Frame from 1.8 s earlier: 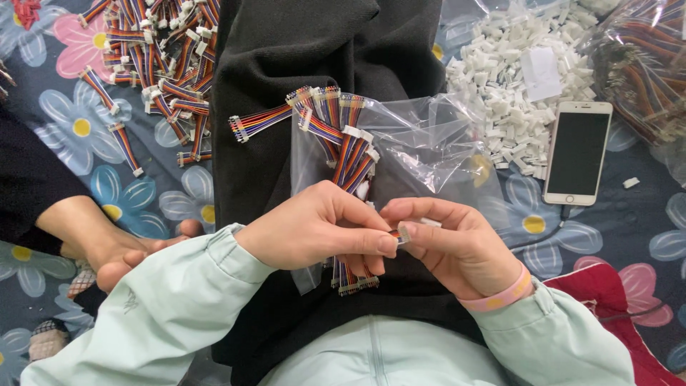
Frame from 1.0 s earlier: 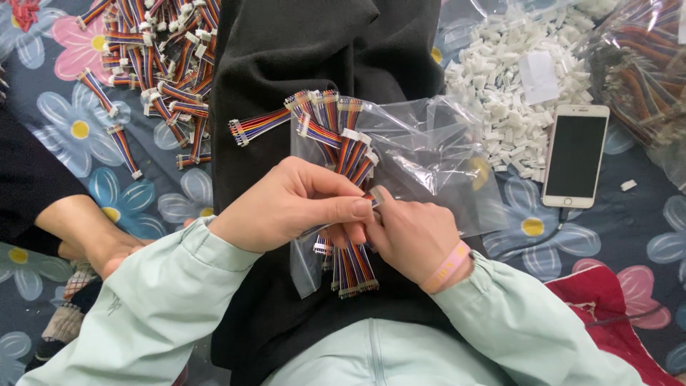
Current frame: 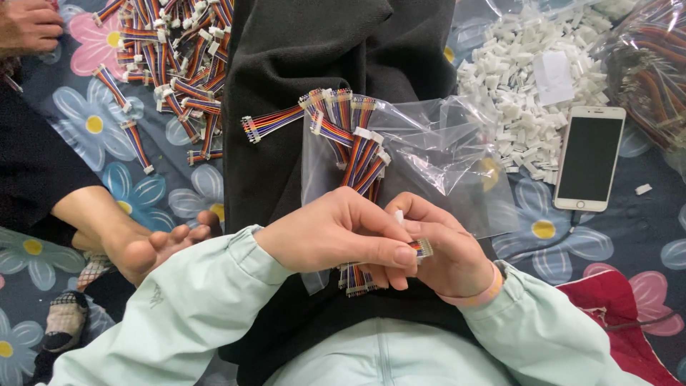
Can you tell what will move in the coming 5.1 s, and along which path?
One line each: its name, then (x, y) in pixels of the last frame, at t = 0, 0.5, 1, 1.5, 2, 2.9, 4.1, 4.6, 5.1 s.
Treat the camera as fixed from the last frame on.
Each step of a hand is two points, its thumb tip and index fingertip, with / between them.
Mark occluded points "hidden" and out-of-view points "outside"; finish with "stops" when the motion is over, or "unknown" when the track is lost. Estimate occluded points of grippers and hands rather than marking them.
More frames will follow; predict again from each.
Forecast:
rainbow ribbon cable: (386, 253) (374, 267) (362, 245) (349, 249) (354, 246) (361, 230) (359, 227) (345, 166) (337, 172)
rainbow ribbon cable: hidden hidden hidden hidden hidden hidden hidden (361, 259) (398, 225)
white plastic connector: (400, 218) (392, 231) (394, 229) (402, 234) (401, 237) (397, 222) (387, 226) (377, 155) (375, 157)
left hand: (401, 258)/(412, 266) (389, 278)/(394, 287) (385, 248)/(395, 252) (379, 249)/(375, 263) (381, 249)/(374, 264) (378, 235)/(386, 246) (371, 229)/(353, 246) (365, 161)/(367, 126) (388, 239)/(415, 224)
right hand: (410, 226)/(394, 226) (411, 237)/(386, 237) (406, 247)/(390, 233) (418, 245)/(401, 226) (418, 240)/(399, 230) (410, 226)/(401, 214) (394, 231)/(390, 220) (358, 292)/(390, 291) (429, 252)/(423, 262)

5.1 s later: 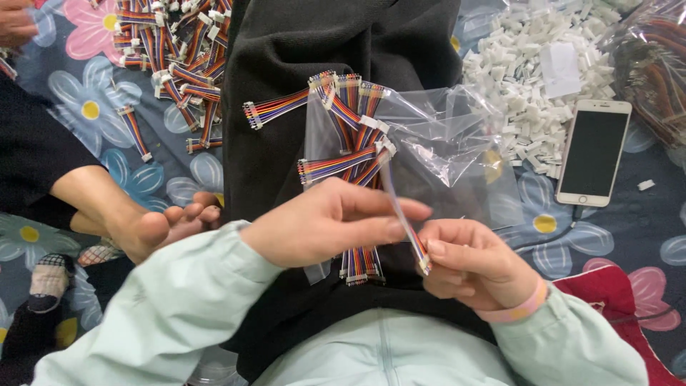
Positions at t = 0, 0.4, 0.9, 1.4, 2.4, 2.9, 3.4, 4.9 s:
rainbow ribbon cable: (405, 220) (399, 194) (404, 251) (396, 224) (388, 224) (374, 235) (380, 232) (394, 218)
left hand: (395, 234)/(423, 219) (412, 225)/(430, 217) (421, 249)/(433, 257) (419, 214)/(428, 220) (410, 227)/(415, 238) (401, 237)/(397, 250) (402, 238)/(391, 253) (412, 210)/(399, 238)
right hand: (436, 248)/(430, 257) (411, 247)/(398, 261) (453, 220)/(425, 211) (452, 192)/(416, 191) (429, 216)/(414, 211) (437, 225)/(415, 215) (435, 229)/(415, 215) (434, 223)/(422, 210)

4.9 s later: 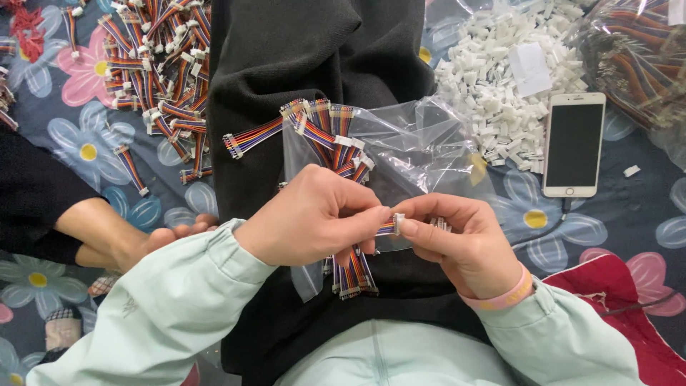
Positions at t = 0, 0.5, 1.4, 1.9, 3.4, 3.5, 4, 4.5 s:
rainbow ribbon cable: (362, 231) (359, 227) (358, 227) (354, 223) (313, 166) stops
rainbow ribbon cable: hidden hidden hidden hidden (380, 244) (387, 228) (389, 195) (369, 241)
white plastic connector: (399, 224) (392, 224) (384, 226) (388, 226) (358, 158) stops
handful of white connectors: (441, 224) (434, 229) (426, 232) (430, 229) hidden hidden hidden hidden
left hand: (381, 220)/(374, 248) (374, 232)/(362, 257) (366, 230)/(351, 243) (365, 223)/(363, 229) (350, 250)/(338, 267) (367, 247)/(391, 236) (394, 226)/(411, 213) (385, 221)/(400, 236)
right hand: (410, 230)/(398, 218) (395, 234)/(389, 220) (387, 237)/(380, 222) (393, 235)/(386, 224) (421, 262)/(422, 270) (426, 254)/(419, 262) (401, 238)/(395, 263) (436, 209)/(409, 207)

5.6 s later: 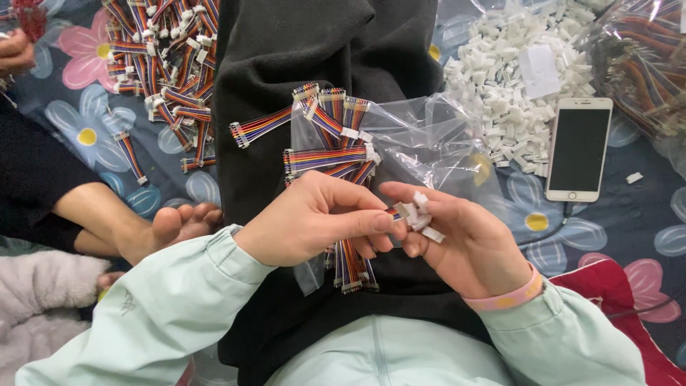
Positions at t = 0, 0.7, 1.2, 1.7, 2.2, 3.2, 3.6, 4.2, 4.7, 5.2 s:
rainbow ribbon cable: (364, 227) (369, 237) (359, 243) (359, 239) (357, 228) (356, 220) (331, 157) (317, 160) stops
rainbow ribbon cable: hidden hidden hidden hidden hidden hidden (361, 243) (381, 256) (397, 192) (380, 213)
white plastic connector: (420, 200) (405, 225) (397, 227) (398, 227) (396, 221) (393, 215) (368, 150) (363, 154) stops
handful of white connectors: (418, 220) hidden hidden hidden (436, 224) hidden hidden hidden (449, 269) (439, 247)
left hand: (384, 221)/(395, 231) (389, 243)/(397, 251) (382, 247)/(383, 261) (377, 241)/(374, 254) (378, 234)/(370, 249) (378, 222)/(368, 244) (358, 166)/(361, 138) (360, 230)/(351, 238) (397, 215)/(385, 227) (381, 182)/(407, 182)
right hand: (436, 203)/(390, 190) (412, 233)/(397, 217) (411, 236)/(396, 220) (415, 232)/(400, 217) (405, 230)/(399, 215) (400, 224)/(396, 207) (350, 287)/(375, 274) (413, 272)/(410, 276) (440, 232)/(393, 244) (389, 259)/(374, 261)

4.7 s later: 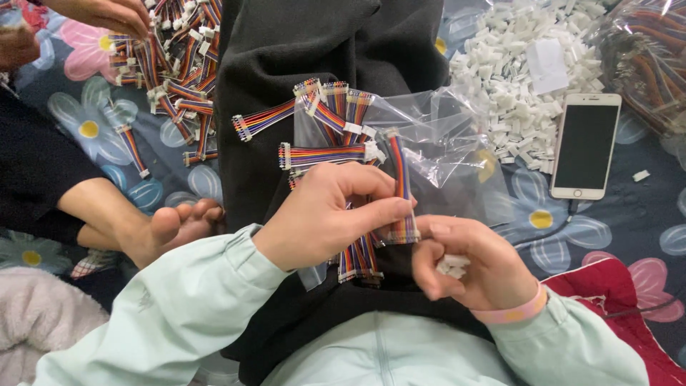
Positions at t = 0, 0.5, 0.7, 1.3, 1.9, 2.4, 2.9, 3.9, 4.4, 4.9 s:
rainbow ribbon cable: (401, 188) (384, 208) (379, 241) (373, 213) (373, 228) (365, 235) (356, 236) (363, 233) (371, 227) (366, 220)
white plastic connector: hidden hidden hidden hidden (413, 218) (408, 223) (408, 220) (399, 227) (408, 219) (405, 215)
handful of white connectors: (452, 266) (442, 244) (439, 236) (428, 212) hidden hidden hidden (441, 228) (448, 218) (446, 219)
left hand: (402, 210)/(389, 223) (386, 177)/(412, 178) (402, 220)/(424, 224) (394, 205)/(411, 204) (396, 233)/(396, 248) (388, 243)/(388, 257) (386, 234)/(381, 251) (384, 236)/(371, 253) (387, 215)/(382, 241) (385, 223)/(377, 244)
right hand: (444, 229)/(396, 240) (392, 255)/(377, 257) (447, 205)/(415, 204) (437, 191)/(410, 174) (421, 233)/(404, 216) (423, 222)/(405, 210) (423, 229)/(408, 213) (405, 237)/(398, 224) (420, 227)/(410, 212) (411, 227)/(406, 207)

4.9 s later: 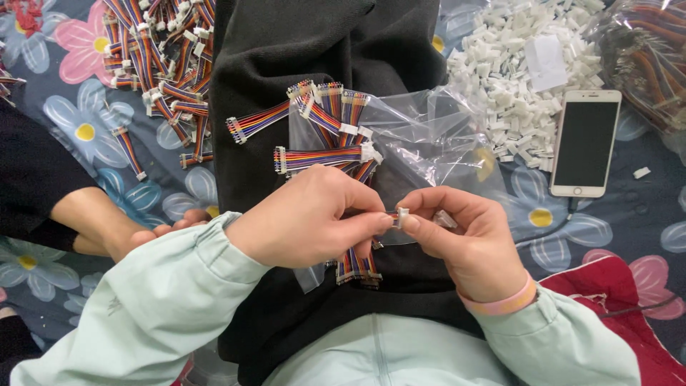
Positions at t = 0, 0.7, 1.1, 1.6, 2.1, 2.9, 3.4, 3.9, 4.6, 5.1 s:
rainbow ribbon cable: (362, 222) (360, 221) (357, 219) (354, 226) (322, 176) (307, 165) stops
rainbow ribbon cable: hidden hidden hidden hidden (371, 240) (391, 252) (391, 194) (368, 212) (368, 216) (371, 235)
white plastic connector: (402, 217) (395, 219) (392, 216) (389, 223) (353, 146) stops
handful of white connectors: (444, 220) (438, 222) (433, 222) (430, 226) hidden hidden hidden hidden (412, 212) (412, 221)
left hand: (381, 224)/(374, 246) (373, 226)/(365, 232) (376, 223)/(366, 245) (373, 225)/(361, 246) (354, 172)/(361, 153) (389, 228)/(400, 231) (389, 217)/(404, 190) (377, 192)/(404, 191) (387, 214)/(403, 220) (385, 240)/(396, 249)
right hand: (408, 228)/(403, 208) (398, 232)/(394, 211) (397, 225)/(393, 211) (394, 234)/(390, 218) (372, 276)/(382, 274) (394, 256)/(392, 266) (391, 247)/(378, 255) (410, 247)/(389, 242) (426, 216)/(396, 181) (420, 221)/(392, 189)

